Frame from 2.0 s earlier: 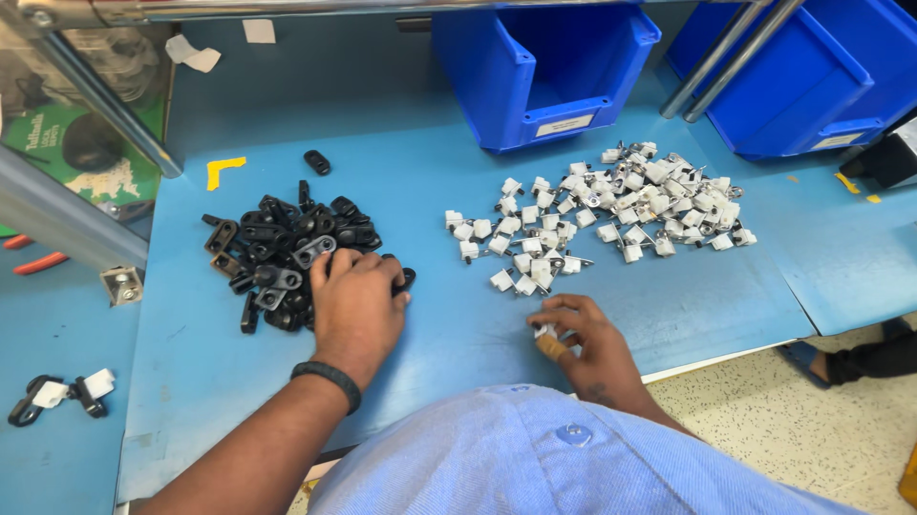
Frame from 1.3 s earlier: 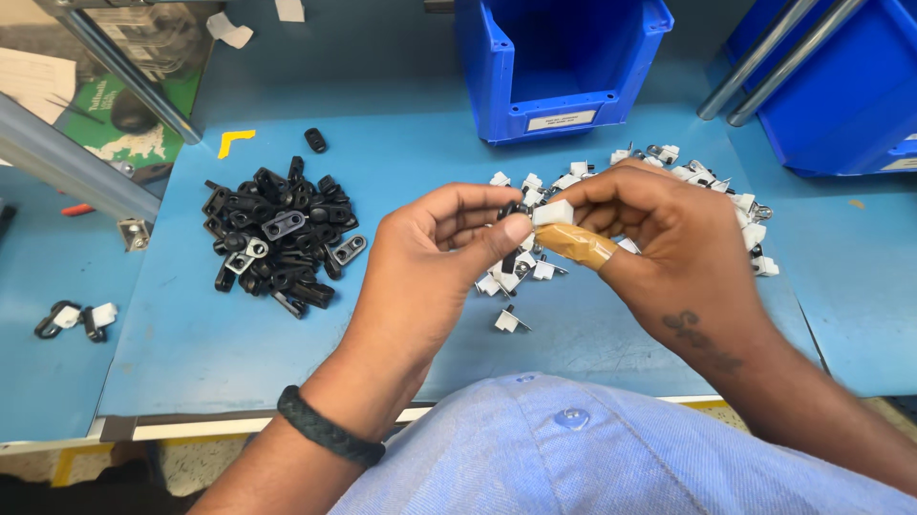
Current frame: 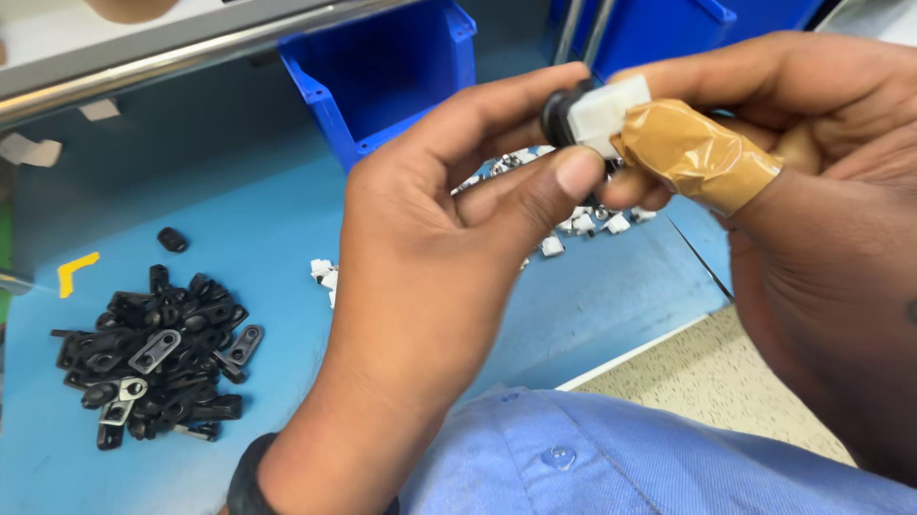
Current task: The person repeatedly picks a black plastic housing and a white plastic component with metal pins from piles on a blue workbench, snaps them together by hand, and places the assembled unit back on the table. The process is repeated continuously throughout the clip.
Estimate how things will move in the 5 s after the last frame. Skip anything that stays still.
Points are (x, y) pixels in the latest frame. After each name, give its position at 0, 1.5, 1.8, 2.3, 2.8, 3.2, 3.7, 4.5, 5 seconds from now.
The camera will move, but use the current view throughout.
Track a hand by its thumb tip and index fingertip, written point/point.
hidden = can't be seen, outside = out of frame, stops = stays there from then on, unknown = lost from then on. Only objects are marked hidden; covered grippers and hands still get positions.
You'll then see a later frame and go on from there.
black plastic housing: (567, 119) (571, 166) (604, 147) (751, 57) (618, 65) (447, 263) outside hidden hidden
white component with metal pins: (609, 114) (616, 158) (633, 131) (752, 138) (626, 133) (455, 237) outside hidden hidden
black plastic housing: hidden hidden hidden hidden hidden hidden hidden (188, 336) (262, 357)
white component with metal pins: hidden hidden hidden hidden hidden hidden (402, 338) (357, 310) (338, 317)
left hand: (593, 169)/(571, 70) (648, 166)/(605, 129) (694, 138)/(658, 110) (772, 59)/(745, 54) (618, 60)/(613, 39) (417, 257)/(439, 247) outside (190, 354)/(186, 329) (271, 380)/(260, 345)
right hand: (647, 126)/(633, 88) (709, 212)/(616, 184) (701, 198)/(627, 174) (786, 88)/(728, 86) (660, 89)/(627, 95) (494, 254)/(462, 208) (357, 363)/(356, 344) (299, 330)/(299, 313) (250, 356)/(249, 332)

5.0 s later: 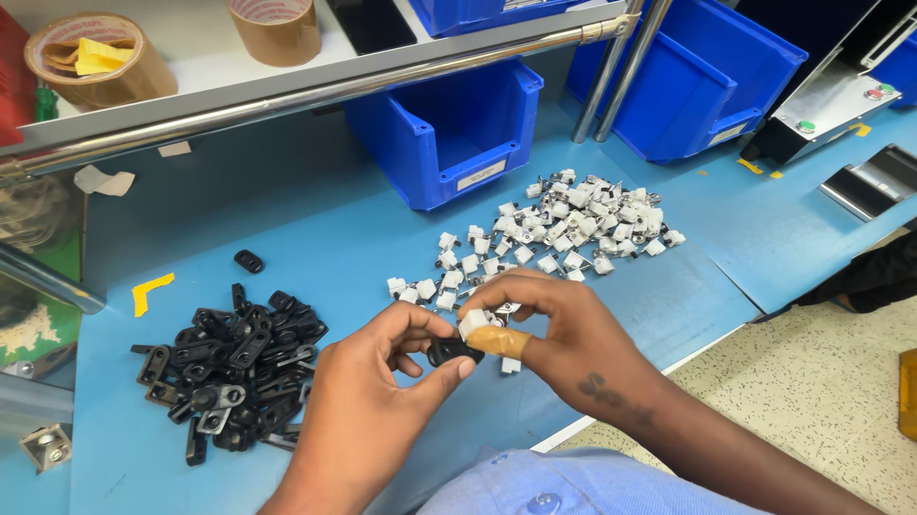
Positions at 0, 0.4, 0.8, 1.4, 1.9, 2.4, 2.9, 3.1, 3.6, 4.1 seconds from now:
black plastic housing: (453, 351) (551, 329) (726, 265) (824, 178) (798, 206) (764, 206) (689, 198) (627, 203) (552, 252) (521, 294)
white component with metal pins: (474, 325) (583, 313) (775, 246) (901, 187) (788, 231) (749, 241) (699, 226) (651, 206) (600, 239) (523, 317)
left hand: (466, 370)/(447, 340) (554, 321)/(551, 292) (753, 304)/(750, 230) (891, 234)/(874, 140) (779, 295)/(819, 186) (741, 295)/(792, 162) (705, 283)/(707, 204) (673, 249)/(614, 205) (630, 277)/(561, 246) (505, 259)/(537, 251)
right hand: (473, 340)/(465, 320) (596, 337)/(591, 293) (805, 284)/(742, 249) outside (852, 225)/(811, 219) (826, 270)/(795, 228) (775, 290)/(720, 235) (783, 293)/(678, 213) (706, 287)/(616, 214) (563, 270)/(548, 257)

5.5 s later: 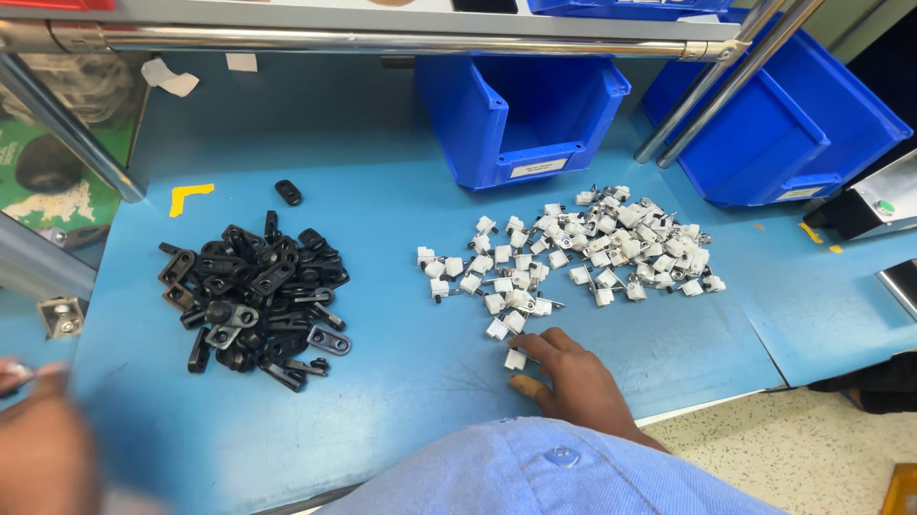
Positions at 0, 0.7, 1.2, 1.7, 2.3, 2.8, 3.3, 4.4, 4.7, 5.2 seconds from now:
black plastic housing: (328, 340) (341, 363) (495, 364) (518, 335) (641, 247) (653, 225) (634, 238) (651, 293) (637, 316) (627, 234)
white component with metal pins: (516, 359) (551, 373) (548, 329) (611, 339) (824, 208) (828, 239) (840, 257) (835, 451) (806, 466) (722, 303)
right hand: (518, 388)/(513, 348) (539, 372)/(532, 361) (518, 351)/(514, 322) (549, 364)/(552, 323) (696, 244)/(682, 209) (693, 269)/(676, 249) (696, 304)/(649, 277) (667, 305)/(644, 280) (705, 307)/(660, 295) (731, 274)/(672, 245)

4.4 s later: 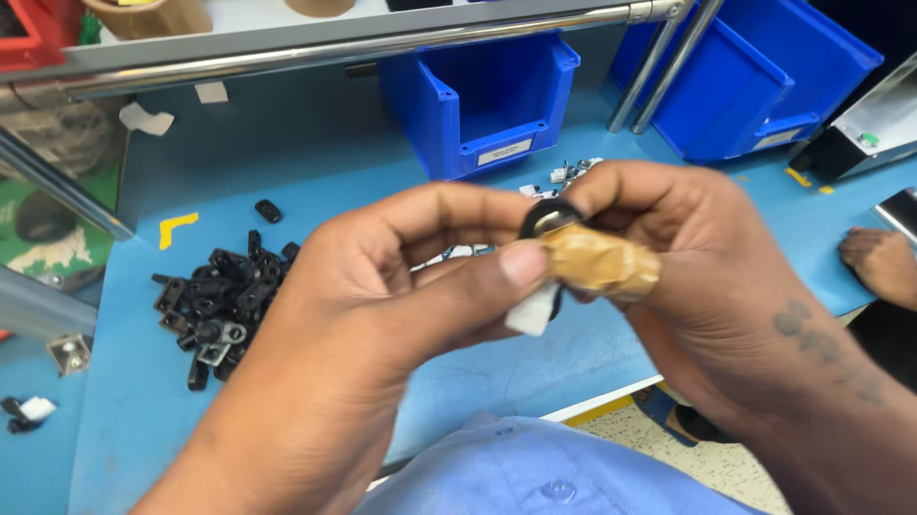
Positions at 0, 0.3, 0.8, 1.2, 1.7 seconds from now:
black plastic housing: (550, 236) (538, 260) (519, 185) (435, 321) (25, 452)
white component with metal pins: (533, 308) (526, 300) (519, 201) (440, 308) (35, 442)
left hand: (519, 261)/(539, 233) (512, 230)/(544, 242) (504, 168)/(522, 153) (392, 314)/(401, 308) (51, 429)/(58, 439)
right hand: (564, 245)/(553, 227) (589, 239)/(558, 237) (602, 203)/(557, 186) (523, 312)/(514, 283) (602, 302)/(614, 301)

